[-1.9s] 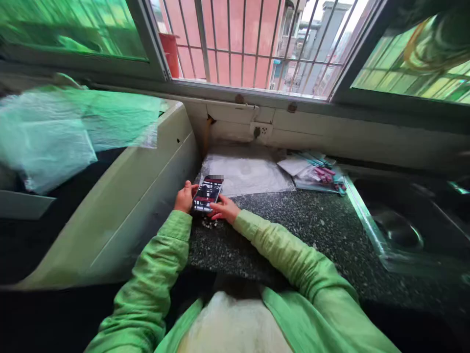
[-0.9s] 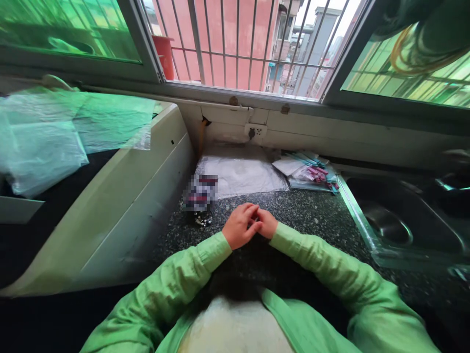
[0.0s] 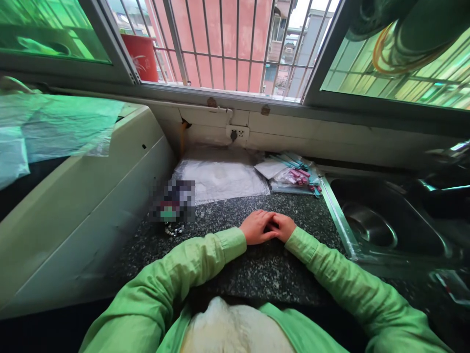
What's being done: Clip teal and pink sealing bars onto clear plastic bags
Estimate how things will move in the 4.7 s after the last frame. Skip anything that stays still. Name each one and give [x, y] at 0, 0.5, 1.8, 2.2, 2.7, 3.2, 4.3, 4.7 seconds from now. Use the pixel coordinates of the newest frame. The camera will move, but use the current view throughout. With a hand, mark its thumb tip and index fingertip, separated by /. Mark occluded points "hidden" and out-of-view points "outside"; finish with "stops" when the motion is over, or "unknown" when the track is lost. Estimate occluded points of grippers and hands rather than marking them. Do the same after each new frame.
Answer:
teal sealing bar: hidden hidden [284, 163] [287, 162] [289, 166] [279, 188] [239, 215] [236, 217]
clear plastic bag: [269, 169] [269, 169] [276, 175] [279, 177] [282, 185] [270, 211] [230, 241] [232, 246]
left hand: [279, 235]/[277, 215] [283, 188]/[277, 178] [282, 162]/[277, 161] [282, 158]/[277, 157] [284, 165]/[278, 157] [270, 184]/[265, 168] [228, 207]/[227, 207] [230, 212]/[229, 212]
right hand: [267, 224]/[265, 224] [283, 184]/[281, 184] [285, 165]/[287, 165] [290, 165]/[292, 164] [299, 173]/[299, 173] [296, 203]/[296, 201] [254, 226]/[254, 224] [243, 220]/[244, 215]

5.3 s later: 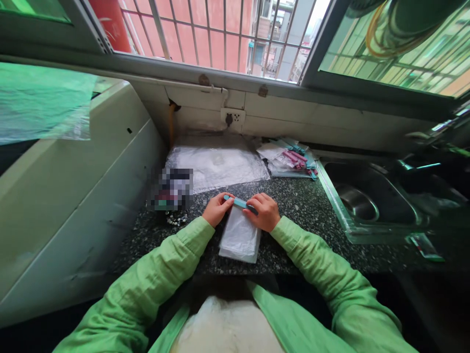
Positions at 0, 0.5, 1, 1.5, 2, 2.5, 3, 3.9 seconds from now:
teal sealing bar: [242, 204] [247, 196] [246, 199] [239, 205] [237, 205] stops
left hand: [237, 200]/[234, 200] [242, 204]/[244, 204] [240, 210]/[241, 210] [231, 190]/[229, 205] [229, 190]/[226, 204] [228, 188]/[224, 201] [227, 189]/[224, 200] [235, 197]/[226, 203]
right hand: [243, 209]/[247, 206] [250, 200]/[251, 201] [249, 204]/[252, 204] [244, 212]/[248, 211] [240, 211]/[245, 209] [239, 210]/[243, 211] [239, 210]/[243, 210] [243, 207]/[245, 206]

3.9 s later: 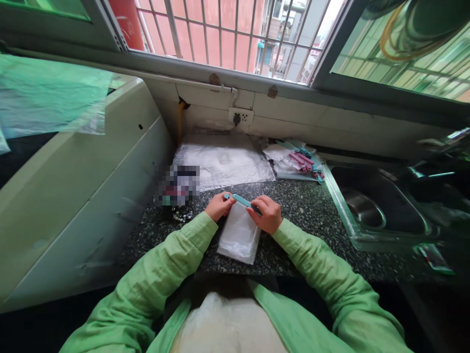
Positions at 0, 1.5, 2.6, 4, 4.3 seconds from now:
teal sealing bar: [242, 201] [263, 205] [259, 198] [263, 202] [263, 202]
clear plastic bag: [239, 233] [237, 222] [234, 214] [236, 217] [237, 218]
left hand: [241, 197]/[231, 202] [232, 192]/[223, 196] [223, 186]/[215, 191] [228, 188]/[220, 192] [231, 188]/[226, 195]
right hand: [248, 207]/[250, 206] [272, 200]/[272, 201] [289, 200]/[285, 199] [259, 204]/[259, 202] [260, 203]/[260, 201]

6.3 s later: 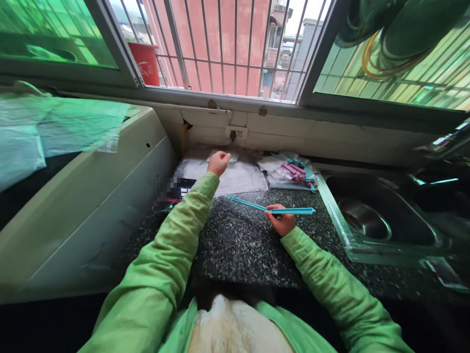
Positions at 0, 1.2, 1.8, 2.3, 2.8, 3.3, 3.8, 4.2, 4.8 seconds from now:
teal sealing bar: [269, 210] [264, 209] [264, 208] [262, 214] [246, 212] [239, 210] [236, 211] stops
left hand: [229, 154]/[227, 156] [226, 193]/[218, 202] [225, 193]/[217, 202] [229, 197]/[221, 205] [226, 200]/[223, 207] stops
right hand: [266, 211]/[266, 210] [261, 213]/[262, 208] [281, 206]/[279, 200] [271, 210]/[273, 204] [256, 214]/[255, 210] [249, 217]/[247, 213] [244, 219]/[243, 217] stops

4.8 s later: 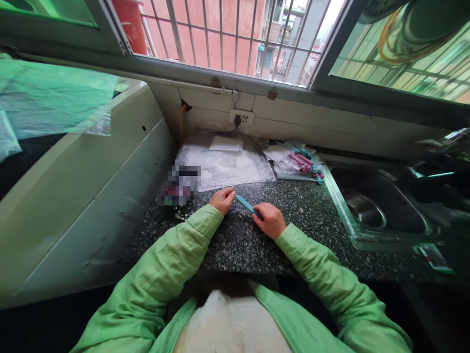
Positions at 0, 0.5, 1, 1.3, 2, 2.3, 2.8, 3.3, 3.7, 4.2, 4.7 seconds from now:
teal sealing bar: [245, 204] [243, 203] [239, 200] [240, 201] [240, 200] [240, 200] [242, 202] [248, 201] [273, 196] [317, 200] [333, 201]
left hand: [235, 193]/[231, 200] [240, 193]/[233, 199] [240, 191]/[234, 195] [242, 194]/[234, 197] [240, 195]/[232, 198] [241, 194]/[232, 198] [238, 193]/[230, 197] [243, 190]/[233, 196] [266, 184]/[256, 189] [310, 188]/[303, 185] [328, 192]/[318, 186]
right hand: [253, 213]/[252, 211] [249, 210]/[247, 209] [245, 211]/[245, 210] [247, 211]/[248, 211] [248, 211]/[248, 211] [248, 210]/[248, 211] [247, 213]/[248, 209] [256, 210]/[255, 207] [279, 205]/[277, 201] [318, 211]/[316, 209] [331, 211]/[331, 213]

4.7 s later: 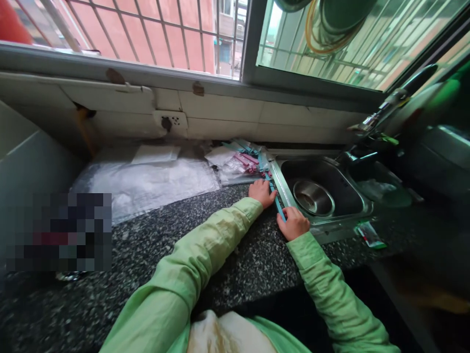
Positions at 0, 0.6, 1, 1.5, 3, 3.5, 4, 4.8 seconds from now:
teal sealing bar: hidden hidden hidden [236, 143] [234, 162] [211, 187] [167, 239] [183, 227]
clear plastic bag: [220, 156] [220, 156] [220, 156] [228, 154] [228, 177] [207, 202] [161, 254] [170, 260]
left hand: [276, 191]/[268, 186] [279, 191]/[270, 186] [263, 166]/[259, 164] [227, 141]/[222, 142] [218, 151]/[214, 155] [191, 175]/[186, 177] [139, 225]/[137, 222] [162, 217]/[160, 217]
right hand: [280, 212]/[281, 213] [282, 211]/[284, 211] [277, 184]/[280, 183] [240, 149]/[243, 148] [243, 167]/[246, 167] [226, 198]/[229, 196] [187, 257]/[192, 252] [199, 237]/[202, 233]

